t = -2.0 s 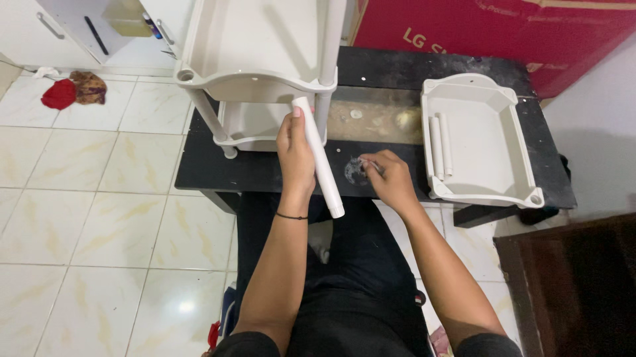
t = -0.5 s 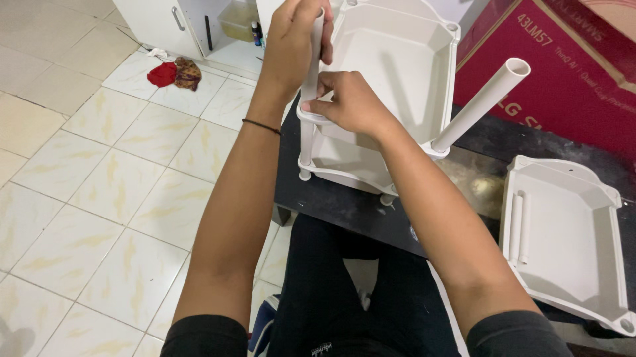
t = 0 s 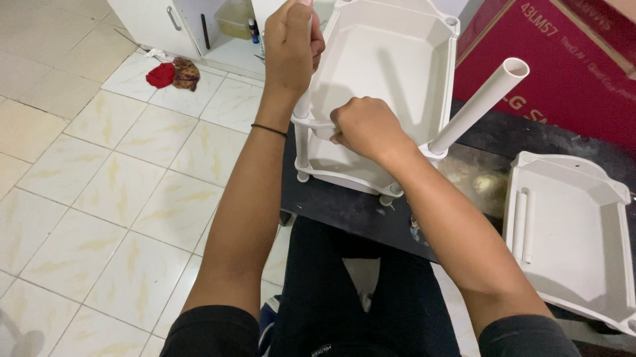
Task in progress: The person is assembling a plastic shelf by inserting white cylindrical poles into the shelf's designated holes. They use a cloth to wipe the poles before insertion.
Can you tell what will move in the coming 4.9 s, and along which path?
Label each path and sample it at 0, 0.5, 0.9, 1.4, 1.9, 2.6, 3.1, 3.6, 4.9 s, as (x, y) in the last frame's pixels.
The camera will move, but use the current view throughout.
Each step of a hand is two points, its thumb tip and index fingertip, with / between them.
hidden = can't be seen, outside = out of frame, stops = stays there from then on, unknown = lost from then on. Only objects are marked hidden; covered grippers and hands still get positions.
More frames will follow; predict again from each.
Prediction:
white two-tier plastic shelf: (378, 102) (378, 102) (374, 96) (380, 94) (382, 97) (379, 106) (392, 97) (414, 101) (442, 112)
white cylindrical pole: (305, 61) (299, 64) (299, 59) (315, 61) (382, 101) (503, 114) (543, 75) (579, 81) (578, 105)
left hand: (301, 1)/(309, 37) (327, 5)/(309, 36) (320, 2)/(311, 22) (274, 25)/(313, 46) (337, 92)/(334, 94) (391, 129)/(383, 128) (422, 119)/(390, 126) (461, 123)/(450, 130) (551, 240)/(555, 232)
right hand: (333, 141)/(343, 129) (333, 141)/(341, 130) (349, 142)/(361, 127) (372, 140)/(373, 120) (430, 144)/(434, 130) (522, 124)/(504, 98) (481, 115)/(506, 82) (512, 115)/(536, 83) (545, 234)/(554, 229)

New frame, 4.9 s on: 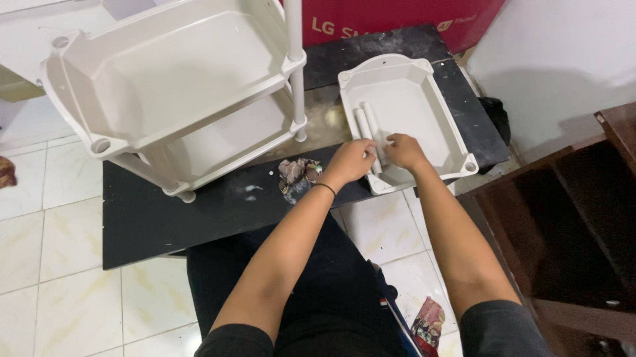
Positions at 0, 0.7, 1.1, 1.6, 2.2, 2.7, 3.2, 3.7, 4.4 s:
white cylindrical pole: (374, 131) (374, 122) (322, 134) (260, 173) (253, 195) (276, 203) (278, 210) (277, 212) (280, 217)
small patterned cloth: (299, 173) (299, 173) (299, 173) (298, 171) (299, 172) (312, 170) (308, 179) (314, 178) (303, 181)
left hand: (375, 153)/(377, 143) (367, 143)/(359, 130) (325, 133)/(318, 119) (264, 175)/(250, 159) (254, 193)/(241, 173) (281, 203)/(266, 180) (279, 206)/(268, 184) (281, 209)/(271, 189) (280, 214)/(271, 194)
right hand: (380, 144)/(387, 135) (381, 142)/(380, 141) (334, 166)/(330, 156) (285, 174)/(300, 156) (286, 174)/(284, 150) (308, 169)/(297, 160) (302, 181)/(299, 167) (284, 192)/(288, 168) (282, 200)/(278, 183)

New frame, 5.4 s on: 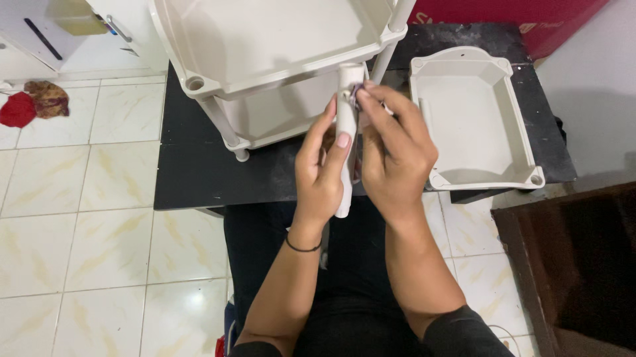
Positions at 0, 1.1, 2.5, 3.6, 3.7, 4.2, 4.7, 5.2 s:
white cylindrical pole: (346, 141) (357, 180) (357, 191) (357, 194) (355, 193) (362, 198) (355, 199) (359, 195)
small patterned cloth: (356, 95) (377, 130) (377, 142) (369, 157) (367, 158) (380, 153) (367, 159) (375, 154)
left hand: (346, 137)/(338, 100) (360, 174)/(349, 147) (356, 181)/(349, 155) (357, 184)/(352, 158) (356, 184)/(351, 159) (367, 181)/(358, 164) (352, 179)/(355, 165) (353, 177)/(362, 164)
right hand: (373, 120)/(363, 93) (379, 158)/(379, 130) (380, 168)/(378, 142) (373, 165)/(380, 153) (371, 166)/(377, 155) (383, 160)/(390, 149) (373, 166)/(378, 155) (381, 160)/(385, 148)

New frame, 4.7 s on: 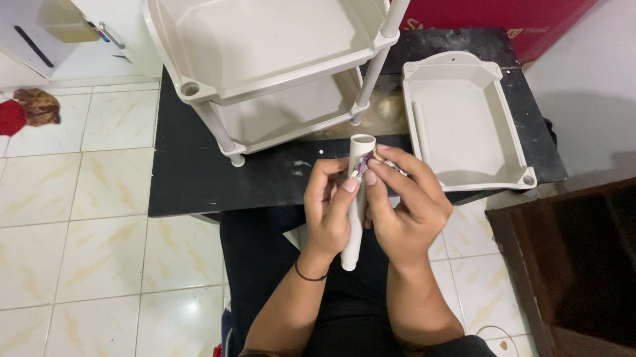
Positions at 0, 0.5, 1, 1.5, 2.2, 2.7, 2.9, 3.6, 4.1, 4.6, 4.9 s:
small patterned cloth: (367, 163) (374, 158) (373, 156) (364, 163) (377, 159) (373, 157) (368, 159) (366, 161) (377, 150) (366, 160) (368, 161)
left hand: (352, 183)/(355, 169) (353, 180)/(361, 167) (350, 180)/(354, 149) (339, 173)/(354, 148) (365, 178)/(351, 150) (358, 180)/(350, 150) (350, 180)/(346, 152) (348, 178)/(349, 151) (347, 180)/(355, 153) (358, 175)/(354, 149) (351, 176)/(359, 150)
right hand: (372, 169)/(377, 159) (381, 164)/(384, 152) (380, 163)/(384, 151) (367, 172)/(370, 161) (377, 168)/(380, 155) (377, 164)/(380, 151) (370, 169)/(374, 158) (370, 169)/(374, 158) (382, 160)/(385, 149) (373, 168)/(372, 158) (374, 168)/(376, 160)

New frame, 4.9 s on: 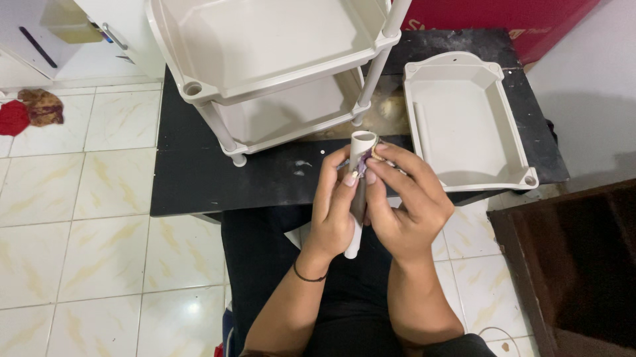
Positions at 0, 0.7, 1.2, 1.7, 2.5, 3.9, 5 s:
small patterned cloth: (368, 160) (372, 153) (365, 159) (382, 158) (394, 161) (364, 168) (376, 160)
left hand: (351, 174)/(360, 148) (356, 175)/(364, 151) (347, 176)/(356, 155) (348, 179)/(364, 160) (348, 176)/(359, 153) (339, 173)/(346, 154) (343, 178)/(357, 160)
right hand: (374, 167)/(376, 158) (377, 166)/(381, 155) (369, 169)/(371, 159) (374, 172)/(373, 164) (390, 151)/(415, 135) (367, 169)/(367, 155) (373, 164)/(377, 146)

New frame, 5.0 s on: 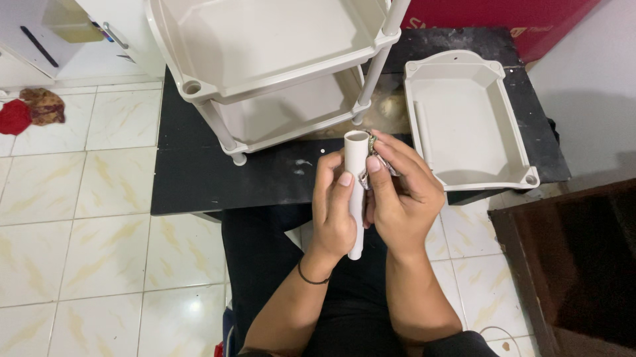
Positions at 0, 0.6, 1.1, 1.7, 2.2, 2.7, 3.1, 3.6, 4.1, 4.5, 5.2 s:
white cylindrical pole: (356, 194) (347, 195) (350, 203) (353, 204) (351, 205) (357, 209) (359, 210) (358, 212) (354, 199) (348, 199) (348, 199)
small patterned cloth: (376, 161) (355, 164) (365, 159) (370, 173) (374, 182) (387, 176) (392, 176) (390, 181) (379, 176) (365, 171) (370, 172)
left hand: (343, 178)/(357, 161) (329, 171)/(350, 150) (329, 174)/(333, 143) (332, 171)/(343, 157) (330, 170)/(344, 158) (346, 172)/(358, 161) (352, 176)/(358, 162) (341, 172)/(364, 166) (337, 165)/(359, 154) (327, 162)/(353, 160) (332, 163)/(355, 162)
right hand: (373, 164)/(377, 146) (359, 169)/(360, 157) (361, 170)/(364, 153) (365, 169)/(370, 157) (362, 172)/(367, 164) (375, 157)/(382, 153) (379, 156)/(386, 152) (376, 162)/(383, 157) (365, 172)/(374, 156) (360, 174)/(359, 152) (362, 172)/(368, 161)

